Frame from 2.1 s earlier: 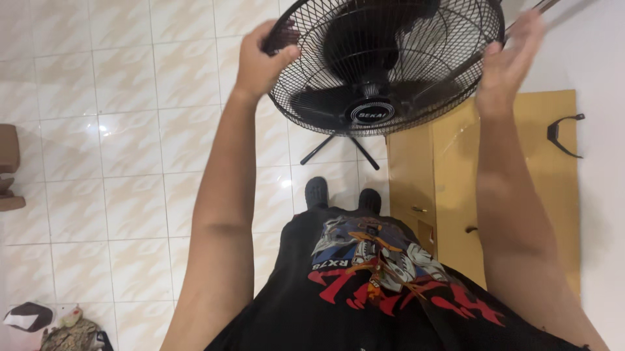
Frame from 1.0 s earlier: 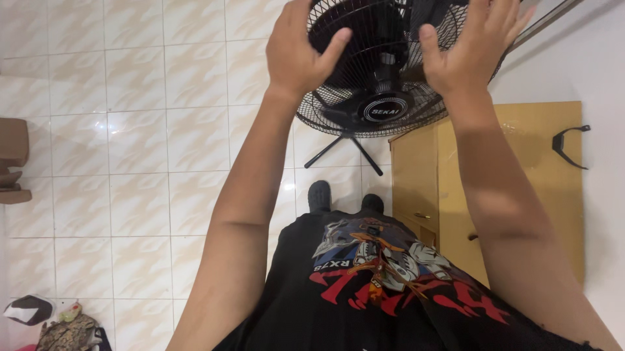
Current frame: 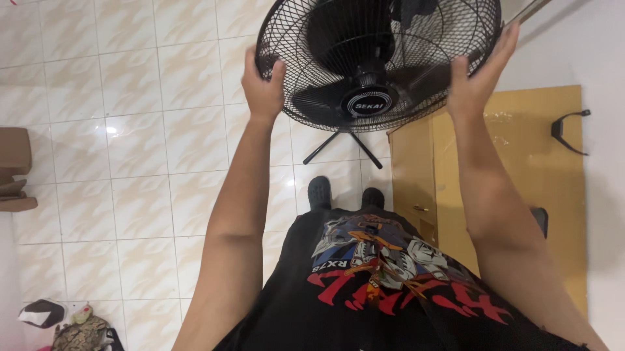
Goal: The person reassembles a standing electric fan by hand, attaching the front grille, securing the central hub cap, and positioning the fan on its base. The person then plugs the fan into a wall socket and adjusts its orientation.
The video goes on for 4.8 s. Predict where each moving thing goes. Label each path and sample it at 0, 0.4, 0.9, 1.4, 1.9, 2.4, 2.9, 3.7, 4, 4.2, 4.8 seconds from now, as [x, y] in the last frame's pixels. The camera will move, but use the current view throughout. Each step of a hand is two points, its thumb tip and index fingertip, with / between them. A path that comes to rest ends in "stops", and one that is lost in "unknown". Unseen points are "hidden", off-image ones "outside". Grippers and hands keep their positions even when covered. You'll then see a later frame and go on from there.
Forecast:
large black standing fan: [374, 57] [366, 57] [251, 48] outside outside outside outside outside outside outside outside
left hand: [282, 61]/[270, 48] [262, 96]/[277, 88] [206, 126]/[225, 111] [144, 87]/[169, 73] outside outside outside outside outside outside outside
right hand: [459, 60]/[505, 28] [480, 76]/[454, 58] [427, 57]/[392, 45] [369, 0]/outside outside outside outside outside outside outside outside

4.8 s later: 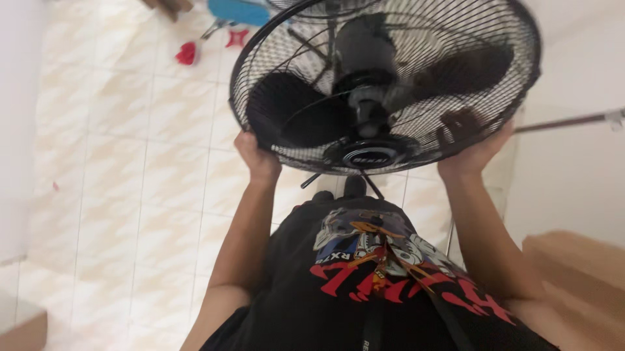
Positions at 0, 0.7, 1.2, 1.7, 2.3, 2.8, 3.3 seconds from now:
large black standing fan: [376, 88] [187, 129] [177, 111] [187, 116] [206, 138] [198, 84] [198, 84]
left hand: [246, 136]/[264, 115] [135, 222]/[145, 190] [141, 185]/[156, 163] [136, 179]/[154, 156] [195, 192]/[198, 186] [332, 93]/[324, 85] outside
right hand: [513, 123]/[468, 107] [300, 55]/[274, 68] [287, 50]/[267, 54] [297, 59]/[279, 79] [317, 72]/[319, 84] [389, 13]/[387, 19] outside

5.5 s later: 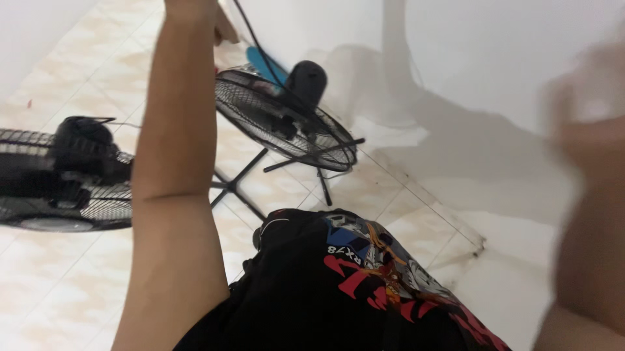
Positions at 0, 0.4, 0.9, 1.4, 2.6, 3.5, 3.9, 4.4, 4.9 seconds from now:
smaller black standing fan: [288, 117] [288, 117] [288, 117] [288, 117] [282, 114] [294, 116] [287, 130] [264, 171] [241, 280]
left hand: [260, 27]/[267, 42] [219, 31]/[230, 40] [203, 5]/[229, 7] [156, 19]/[177, 25] [229, 134]/[238, 138] [280, 153]/[269, 151] [285, 162]/[259, 165] [255, 213]/[250, 204] outside/[222, 329]
right hand: [539, 82]/[569, 53] [306, 180]/[319, 129] [295, 197]/[290, 172] [362, 171]/[361, 177] [320, 101]/[324, 104] [328, 118]/[322, 107] [318, 127]/[302, 117] [298, 156]/[289, 155] [292, 231]/[279, 230]

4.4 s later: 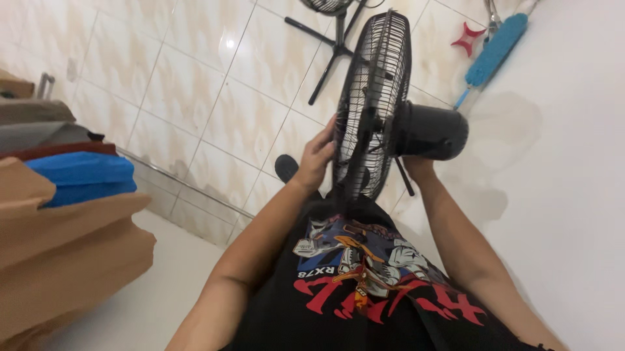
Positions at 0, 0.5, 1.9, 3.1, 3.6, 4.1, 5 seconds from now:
smaller black standing fan: [379, 119] [261, 128] outside outside outside outside outside
left hand: [333, 145]/[339, 118] [200, 167]/[217, 134] outside outside outside outside outside
right hand: [400, 137]/[401, 125] [321, 148]/[318, 133] outside outside outside outside outside

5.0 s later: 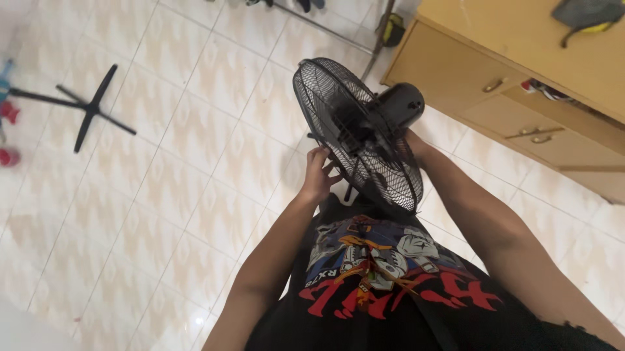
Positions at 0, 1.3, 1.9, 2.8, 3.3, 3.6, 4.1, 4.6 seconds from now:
smaller black standing fan: [363, 132] [355, 143] [413, 123] [407, 100] [425, 97] [425, 97] [425, 97] hidden
left hand: [325, 149]/[324, 146] [335, 161]/[306, 117] [416, 150]/[362, 134] [400, 161]/[360, 147] [384, 195]/[334, 169] [276, 239]/[233, 229] [179, 247]/[149, 250] [25, 163]/[8, 164]
right hand: [382, 131]/[373, 125] [414, 172]/[404, 107] [487, 112]/[450, 61] [474, 55]/[474, 13] [411, 183]/[413, 145] [275, 225]/[256, 200] [169, 175]/[157, 156] [49, 86]/[42, 70]

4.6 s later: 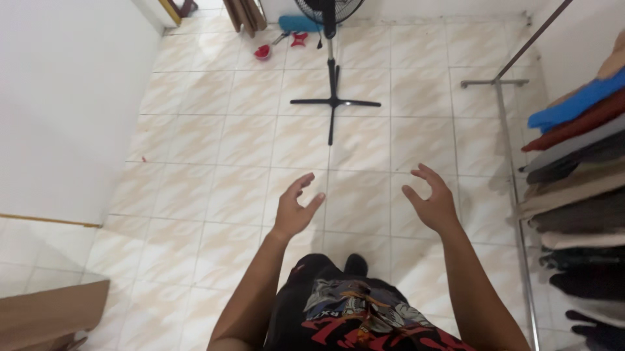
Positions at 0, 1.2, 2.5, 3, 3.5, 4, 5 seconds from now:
large black standing fan: [330, 34] outside outside outside outside outside outside
left hand: [323, 196]/[312, 175] outside outside outside outside outside outside
right hand: [404, 188]/[412, 172] outside outside outside outside outside outside

